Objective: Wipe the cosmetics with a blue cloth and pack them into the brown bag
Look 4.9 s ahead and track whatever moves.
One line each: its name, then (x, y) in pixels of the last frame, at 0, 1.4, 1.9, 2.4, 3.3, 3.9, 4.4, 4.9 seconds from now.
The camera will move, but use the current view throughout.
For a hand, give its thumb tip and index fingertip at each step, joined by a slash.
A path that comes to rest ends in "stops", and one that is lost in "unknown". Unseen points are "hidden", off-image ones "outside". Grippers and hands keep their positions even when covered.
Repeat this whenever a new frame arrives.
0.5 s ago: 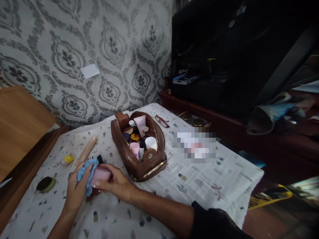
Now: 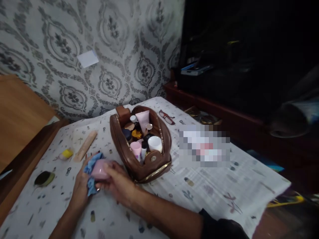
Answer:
blue cloth: (92, 170) hidden (34, 188) (38, 186) (74, 181) (96, 196) (93, 182) (99, 186)
round pink jar: (101, 170) (93, 184) (97, 184) (98, 188) (103, 173) (102, 169) (101, 165) (101, 165)
slim white tube: hidden hidden hidden hidden (89, 155) (101, 170) (103, 167) hidden
left hand: (89, 171)/(96, 157) (26, 182)/(29, 176) (44, 184)/(38, 184) (47, 183)/(38, 185) (80, 168)/(83, 161) (105, 187)/(108, 185) (95, 177)/(100, 173) (99, 181)/(104, 170)
right hand: (104, 164)/(102, 164) (85, 194)/(96, 168) (100, 196)/(94, 173) (97, 203)/(94, 176) (100, 182)/(101, 159) (98, 170)/(101, 171) (99, 169)/(103, 170) (99, 180)/(101, 187)

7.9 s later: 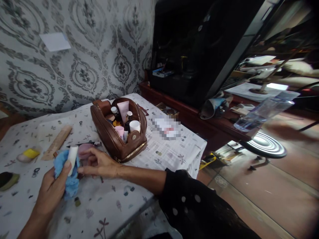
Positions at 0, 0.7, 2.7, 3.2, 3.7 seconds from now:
blue cloth: hidden (52, 169) hidden (64, 168) hidden
slim white tube: hidden (71, 172) (70, 168) (73, 163) (71, 159)
right hand: (71, 176)/(78, 158) (75, 177)/(79, 170) (78, 175)/(79, 168) (79, 172)/(82, 165) (76, 166)/(82, 173)

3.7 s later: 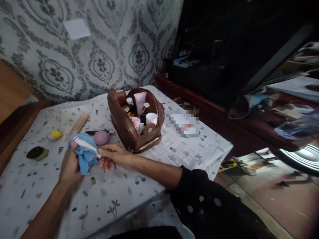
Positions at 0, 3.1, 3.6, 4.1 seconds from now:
right hand: (91, 152)/(96, 159) (115, 97)/(117, 94) unknown

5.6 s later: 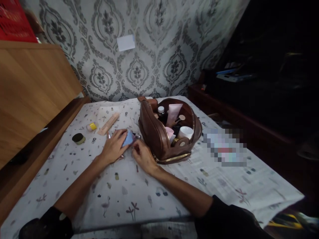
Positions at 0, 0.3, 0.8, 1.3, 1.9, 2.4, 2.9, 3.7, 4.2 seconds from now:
blue cloth: (128, 139) (127, 139) (130, 143) (124, 154) (119, 161) (123, 154) (117, 156) stops
round pink jar: hidden (133, 143) (131, 151) (130, 144) (126, 151) (128, 143) (127, 148) (125, 145) (130, 143)
left hand: (127, 142)/(128, 134) (129, 142)/(128, 137) (133, 141)/(136, 137) (124, 136)/(130, 136) (116, 135)/(124, 142) (131, 153)/(127, 135) (126, 152)/(125, 139) (120, 144)/(123, 136) (126, 149)/(125, 133)
right hand: (133, 150)/(132, 149) (133, 151)/(132, 138) (127, 158)/(127, 143) (126, 149)/(128, 140) (126, 154)/(124, 149) (129, 139)/(126, 142) (130, 144)/(126, 145) (126, 152)/(129, 142) (132, 144)/(133, 143)

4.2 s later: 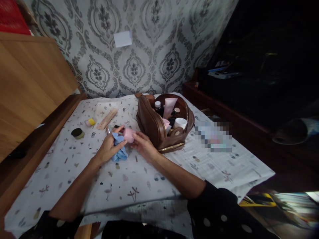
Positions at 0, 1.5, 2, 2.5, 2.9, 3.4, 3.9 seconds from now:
blue cloth: (119, 147) (118, 148) (124, 150) (136, 136) (128, 127) (145, 131) (145, 127)
round pink jar: (129, 135) (127, 143) (128, 134) (140, 107) (139, 116) (154, 92) (154, 99)
left hand: (126, 140)/(124, 126) (119, 133)/(126, 131) (116, 118)/(123, 121) (123, 102)/(137, 108) (127, 109)/(131, 105) (143, 119)/(156, 114) (139, 122)/(153, 116)
right hand: (133, 134)/(133, 134) (120, 154)/(124, 133) (121, 143)/(125, 126) (130, 117)/(141, 101) (134, 126)/(138, 108) (149, 89)/(153, 92) (149, 101)/(156, 96)

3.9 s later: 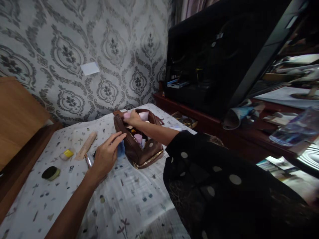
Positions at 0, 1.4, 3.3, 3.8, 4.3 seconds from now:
blue cloth: (121, 148) (122, 153) (99, 159) (106, 159) (71, 158)
green jar with dark lid: (51, 173) (51, 173) hidden hidden (106, 152)
left hand: (114, 144)/(126, 135) (116, 146)/(126, 135) (98, 158)/(93, 150) (105, 159)/(105, 155) (66, 155)/(69, 152)
right hand: (123, 120)/(129, 114) (123, 121)/(123, 121) (104, 159)/(99, 160) (105, 154)/(104, 161) (107, 149)/(108, 150)

